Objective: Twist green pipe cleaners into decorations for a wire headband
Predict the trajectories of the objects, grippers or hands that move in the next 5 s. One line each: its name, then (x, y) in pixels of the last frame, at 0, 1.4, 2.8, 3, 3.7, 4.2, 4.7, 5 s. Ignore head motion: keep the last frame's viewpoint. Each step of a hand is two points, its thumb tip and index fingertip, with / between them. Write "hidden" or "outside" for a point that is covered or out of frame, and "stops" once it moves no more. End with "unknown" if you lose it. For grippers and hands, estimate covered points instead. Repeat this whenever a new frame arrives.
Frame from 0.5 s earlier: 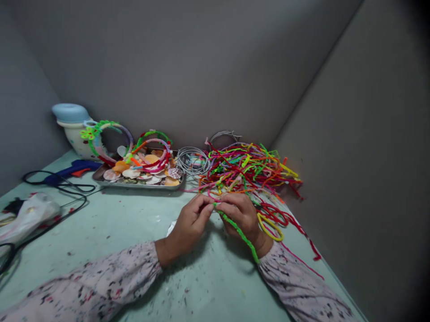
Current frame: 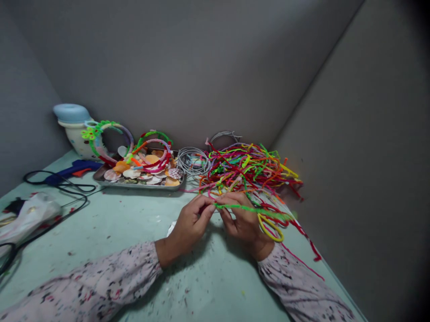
green pipe cleaner: (252, 209) (236, 177) (204, 183) (188, 192) (198, 198) (214, 207) (219, 217) (221, 219)
wire headband with pink and lilac wrapping: (214, 199) (213, 201) (228, 207) (218, 222) (218, 233) (224, 249) (222, 255) (223, 257)
left hand: (214, 206)/(216, 210) (212, 205)/(213, 209) (223, 223)/(222, 224) (219, 227)/(219, 223) (221, 237)/(214, 243) (227, 249)/(221, 258) (225, 250)/(224, 261) (226, 254)/(225, 264)
right hand: (222, 209)/(216, 203) (220, 202)/(219, 207) (231, 215)/(225, 206) (220, 233)/(217, 213) (221, 247)/(219, 228) (234, 240)/(233, 250) (234, 244)/(231, 254) (232, 247)/(231, 257)

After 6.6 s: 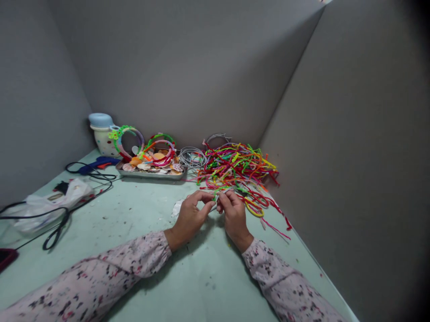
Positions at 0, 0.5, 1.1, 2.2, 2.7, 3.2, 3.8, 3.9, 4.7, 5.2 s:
green pipe cleaner: (218, 191) (216, 198) (215, 199) (214, 192) (226, 192) (230, 201) (230, 200) (232, 201) (237, 199) (238, 198)
wire headband with pink and lilac wrapping: (215, 203) (215, 204) (215, 203) (208, 197) (205, 194) (204, 193) (205, 194) (207, 194) (211, 196) (212, 195)
left hand: (213, 202)/(215, 199) (213, 202)/(214, 200) (213, 202)/(214, 200) (208, 195)/(208, 193) (205, 193)/(204, 192) (203, 192)/(203, 191) (205, 192)/(205, 192) (207, 194)/(207, 193) (211, 198)/(212, 199) (211, 199)/(213, 200)
right hand: (222, 193)/(221, 202) (221, 193)/(220, 202) (220, 193)/(220, 201) (222, 191)/(218, 196) (236, 193)/(229, 209) (209, 207)/(205, 212) (209, 205)/(204, 196) (210, 202)/(207, 198) (214, 201)/(212, 201) (214, 202)/(213, 202)

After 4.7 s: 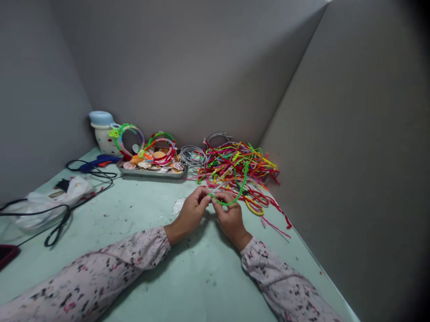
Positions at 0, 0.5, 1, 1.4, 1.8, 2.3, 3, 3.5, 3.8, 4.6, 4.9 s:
green pipe cleaner: (237, 198) (238, 196) (241, 197) (241, 197) (240, 201) (240, 204) (239, 213) (239, 214) (239, 214) (238, 203) (239, 201)

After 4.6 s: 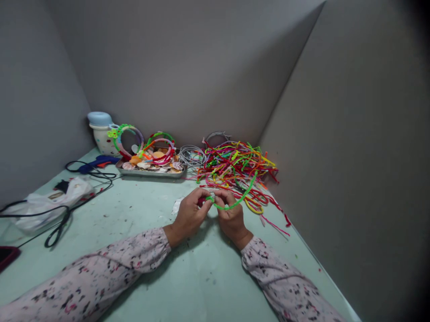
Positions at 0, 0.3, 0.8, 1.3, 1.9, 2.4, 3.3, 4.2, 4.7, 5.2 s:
green pipe cleaner: (238, 202) (238, 200) (232, 190) (217, 179) (214, 179) (211, 181) (209, 183) (212, 184) (213, 187) (213, 189)

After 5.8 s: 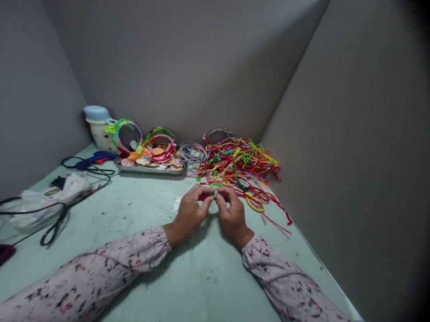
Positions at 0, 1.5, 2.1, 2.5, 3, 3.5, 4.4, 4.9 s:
green pipe cleaner: (215, 188) (215, 190) (214, 191) (215, 192) (212, 200) (225, 201) (236, 218) (237, 218)
wire headband with pink and lilac wrapping: (214, 197) (213, 196) (212, 193) (209, 190) (204, 188) (207, 189) (217, 192) (217, 192)
left hand: (211, 197)/(214, 194) (212, 197)/(213, 194) (210, 194)/(212, 192) (208, 190)/(208, 192) (203, 186)/(202, 188) (206, 188)/(205, 191) (214, 194)/(213, 197) (213, 192)/(211, 199)
right hand: (218, 197)/(217, 191) (218, 197)/(217, 191) (216, 198)/(215, 187) (221, 194)/(221, 187) (217, 197)/(210, 192) (240, 184)/(234, 178) (227, 194)/(222, 189) (227, 194)/(222, 189)

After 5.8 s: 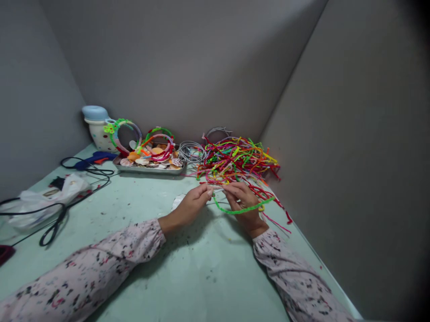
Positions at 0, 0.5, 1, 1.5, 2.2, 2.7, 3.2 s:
green pipe cleaner: (239, 211) (234, 216) (237, 213) (240, 209) (234, 185) (225, 173) (221, 174)

